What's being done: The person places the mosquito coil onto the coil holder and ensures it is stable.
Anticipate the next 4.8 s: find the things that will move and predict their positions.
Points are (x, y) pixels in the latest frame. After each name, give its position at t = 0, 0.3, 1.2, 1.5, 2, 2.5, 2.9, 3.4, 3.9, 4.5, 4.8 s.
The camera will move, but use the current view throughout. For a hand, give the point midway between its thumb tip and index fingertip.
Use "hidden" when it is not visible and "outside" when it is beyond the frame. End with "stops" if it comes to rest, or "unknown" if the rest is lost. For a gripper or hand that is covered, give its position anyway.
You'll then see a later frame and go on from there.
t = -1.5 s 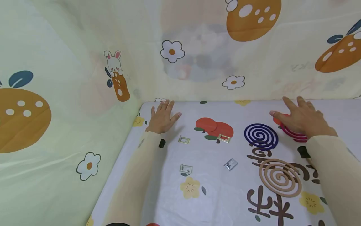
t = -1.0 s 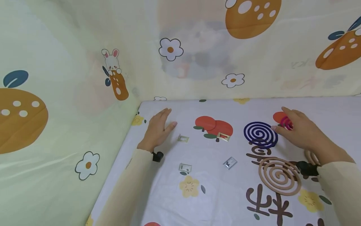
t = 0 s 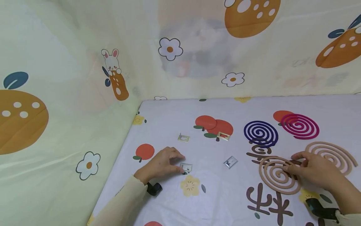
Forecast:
tan mosquito coil: (280, 175) (280, 175) (277, 176) (275, 176) (271, 176) (264, 178) (262, 178) (262, 178) (262, 178) (261, 177) (259, 177)
silver metal coil holder: (186, 168) (186, 168) (195, 175) (202, 179) (213, 185) (222, 189) (226, 189) (231, 185) (231, 182) stops
left hand: (190, 164) (191, 166) (199, 173) (205, 176) (216, 182) (224, 186) (228, 187) (233, 184) (231, 179) (228, 189) (228, 190)
right hand: (291, 161) (290, 164) (285, 165) (285, 165) (275, 164) (269, 165) (267, 164) stops

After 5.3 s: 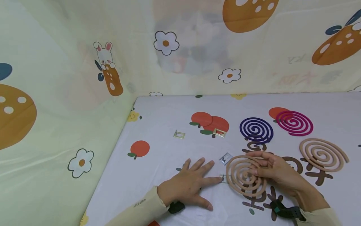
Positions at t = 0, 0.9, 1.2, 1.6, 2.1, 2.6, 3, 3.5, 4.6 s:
tan mosquito coil: (246, 176) (237, 175) (234, 175) (233, 175) (231, 175) (228, 175) stops
right hand: (253, 162) (242, 162) (240, 162) (239, 162) (238, 162) (235, 162) stops

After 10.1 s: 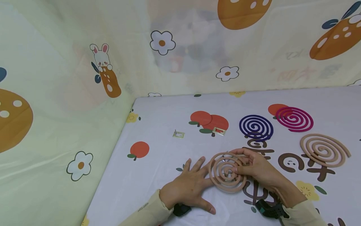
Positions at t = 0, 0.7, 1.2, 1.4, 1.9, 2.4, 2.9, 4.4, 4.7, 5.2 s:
tan mosquito coil: (228, 173) (228, 173) (227, 174) (228, 174) (228, 174) (227, 174) (228, 175) (216, 177) stops
silver metal coil holder: hidden hidden hidden hidden hidden (227, 177) (227, 177) (217, 178) stops
right hand: (235, 159) (235, 159) (234, 160) (234, 159) (234, 161) (233, 160) (235, 166) (228, 170) (230, 172) (226, 173)

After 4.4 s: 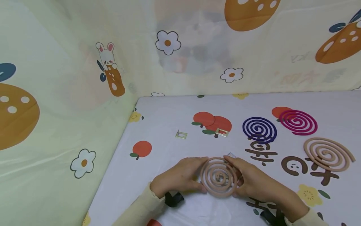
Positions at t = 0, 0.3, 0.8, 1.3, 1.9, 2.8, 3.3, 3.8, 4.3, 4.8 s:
tan mosquito coil: (219, 178) (220, 178) (218, 179) (210, 173) (197, 162) (185, 152) (177, 150) (173, 150) stops
left hand: (213, 172) (213, 173) (212, 175) (206, 168) (193, 159) (181, 150) (174, 148) (169, 148) stops
right hand: (231, 172) (233, 173) (229, 174) (222, 168) (210, 157) (198, 147) (190, 145) (186, 145) stops

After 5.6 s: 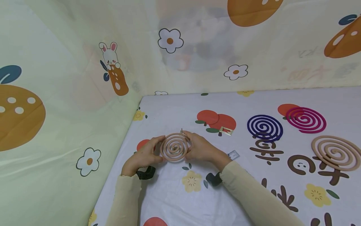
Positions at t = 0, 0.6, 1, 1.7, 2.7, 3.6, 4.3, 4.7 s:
left hand: (170, 147) (172, 147) (173, 144) (186, 135) (236, 155) stops
right hand: (189, 143) (190, 144) (193, 143) (235, 125) (280, 122) (276, 129) (273, 126) (270, 127)

